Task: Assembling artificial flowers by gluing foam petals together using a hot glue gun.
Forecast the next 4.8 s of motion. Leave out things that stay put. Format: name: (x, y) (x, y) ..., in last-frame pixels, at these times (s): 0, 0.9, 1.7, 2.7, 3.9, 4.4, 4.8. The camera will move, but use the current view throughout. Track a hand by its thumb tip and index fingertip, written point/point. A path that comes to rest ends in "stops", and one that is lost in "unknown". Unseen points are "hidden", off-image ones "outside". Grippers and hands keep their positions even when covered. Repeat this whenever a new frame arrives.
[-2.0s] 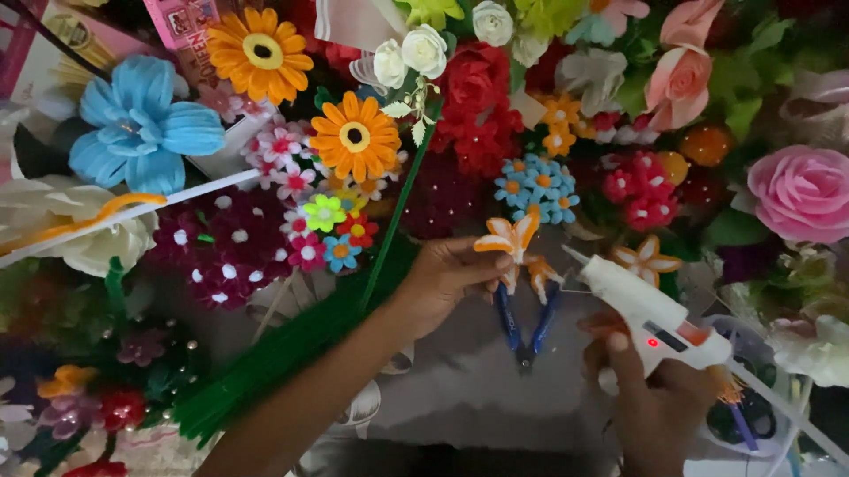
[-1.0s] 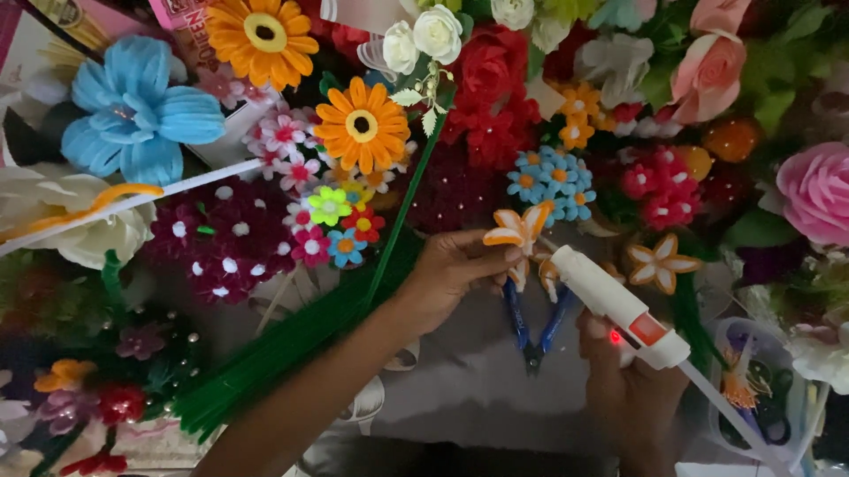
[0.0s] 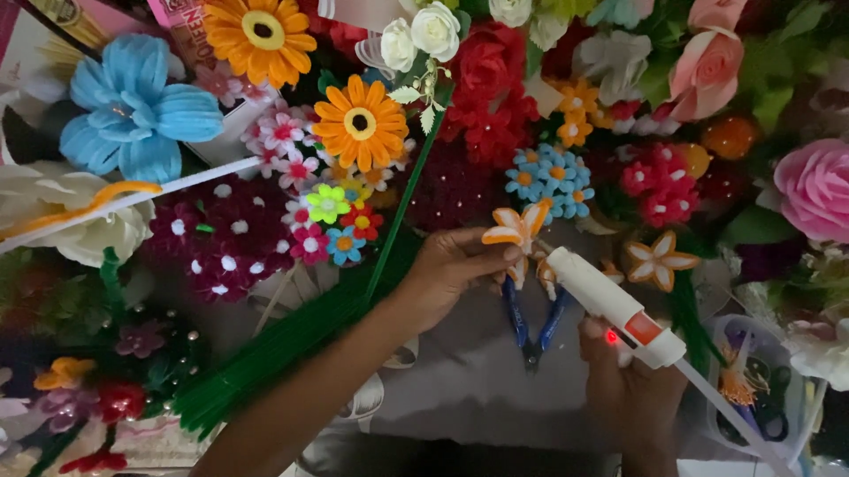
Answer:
right hand: (594, 325)/(596, 333) (587, 332)/(592, 340) (595, 331)/(595, 351) (588, 325)/(591, 333) (591, 331)/(594, 343) (588, 333)/(597, 349) (590, 334)/(596, 351)

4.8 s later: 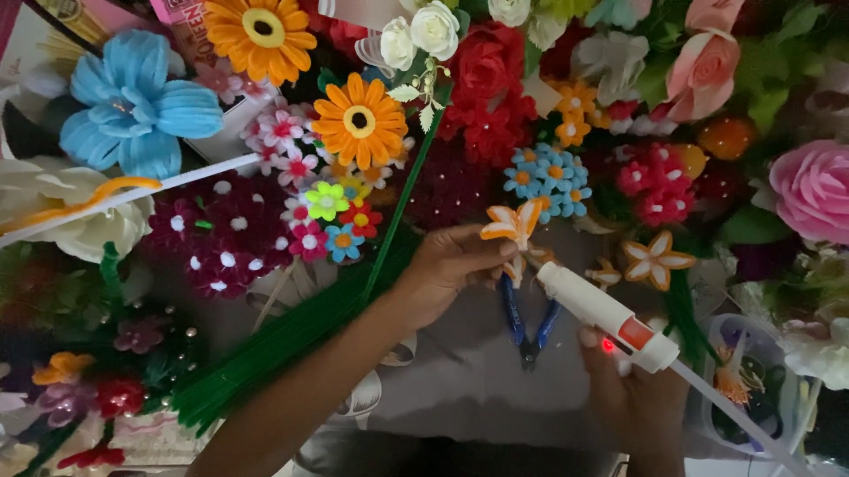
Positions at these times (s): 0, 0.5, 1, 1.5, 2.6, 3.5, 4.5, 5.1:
white hot glue gun: (610, 318) (618, 320) (619, 309) (645, 298) (504, 322) (500, 335) (504, 342) (504, 342)
small orange and white petal pair: (546, 273) (546, 273) (546, 273) (546, 273) (546, 273) (546, 273) (548, 267) (580, 251)
right hand: (587, 332)/(593, 350) (596, 336)/(600, 343) (596, 322)/(598, 354) (621, 314)/(617, 308) (496, 331)/(517, 377) (509, 319)/(535, 352) (536, 287)/(549, 284) (562, 272)/(583, 260)

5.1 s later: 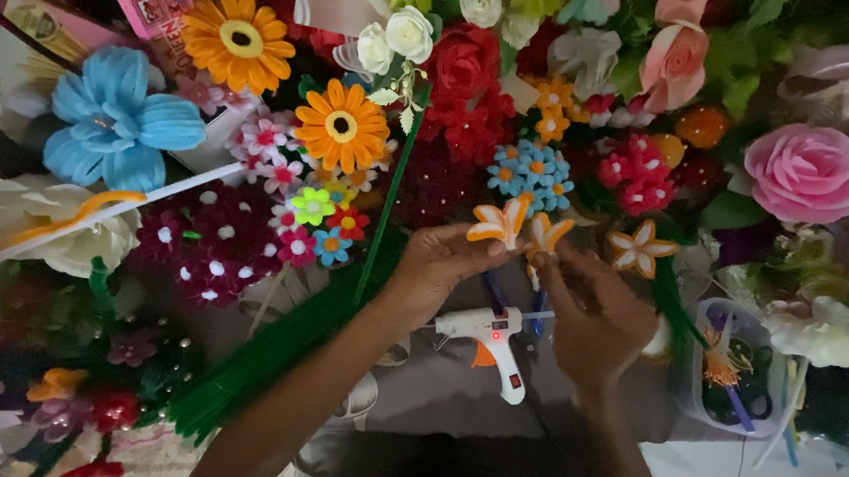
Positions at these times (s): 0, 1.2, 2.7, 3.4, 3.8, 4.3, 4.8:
orange and white petal flower: (503, 224) (512, 241) (530, 256) (530, 260) (526, 260) (521, 264) (520, 256)
left hand: (501, 254)/(508, 229) (513, 267)/(513, 250) stops
right hand: (546, 261)/(565, 248) (526, 270)/(532, 266) (535, 276)/(545, 262) (536, 282)/(547, 266) (535, 275)/(543, 263) (535, 278)/(541, 261) (533, 270)/(539, 255)

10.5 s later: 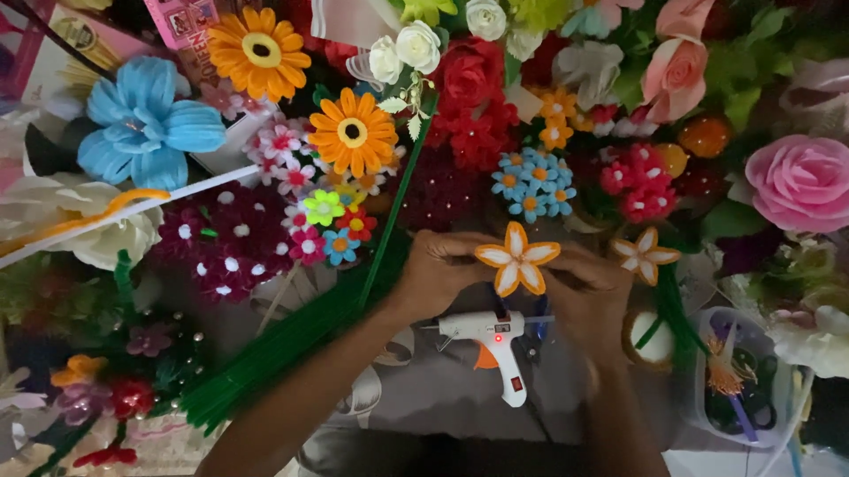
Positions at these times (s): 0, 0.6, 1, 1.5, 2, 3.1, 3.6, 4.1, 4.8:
left hand: (507, 269)/(507, 247) (511, 269)/(509, 248) (509, 265)/(509, 248) (505, 264)/(507, 247) (497, 244)/(510, 244) (508, 268)/(509, 252) (511, 260)/(513, 246) (510, 263)/(509, 248) (515, 272)/(512, 258)

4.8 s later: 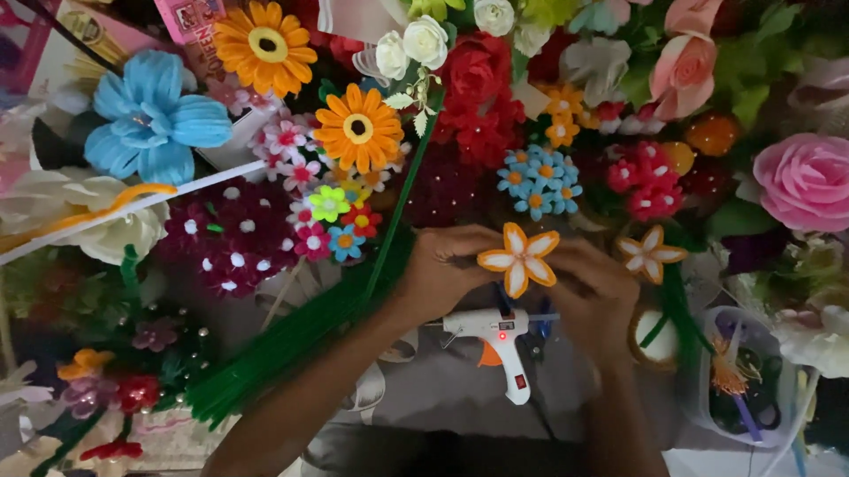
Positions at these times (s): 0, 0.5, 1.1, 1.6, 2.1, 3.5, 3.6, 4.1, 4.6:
orange and white petal flower: (517, 257) (508, 244) (497, 229) (501, 233) (501, 231) (496, 229) (495, 229) (499, 232) (518, 254)
left hand: (520, 270)/(517, 256) (517, 252)/(509, 227) (493, 233)/(491, 216) (491, 237)/(493, 219) (490, 234)/(495, 220) (488, 232)/(491, 218) (488, 229)/(491, 220) (502, 241)/(500, 231) (511, 260)/(514, 244)
right hand: (531, 271)/(534, 257) (520, 271)/(539, 264) (550, 270)/(561, 262) (523, 258)/(523, 232) (500, 262)/(514, 234) (497, 266)/(520, 233) (517, 257)/(542, 238) (530, 258)/(541, 249) (558, 277)/(558, 261)

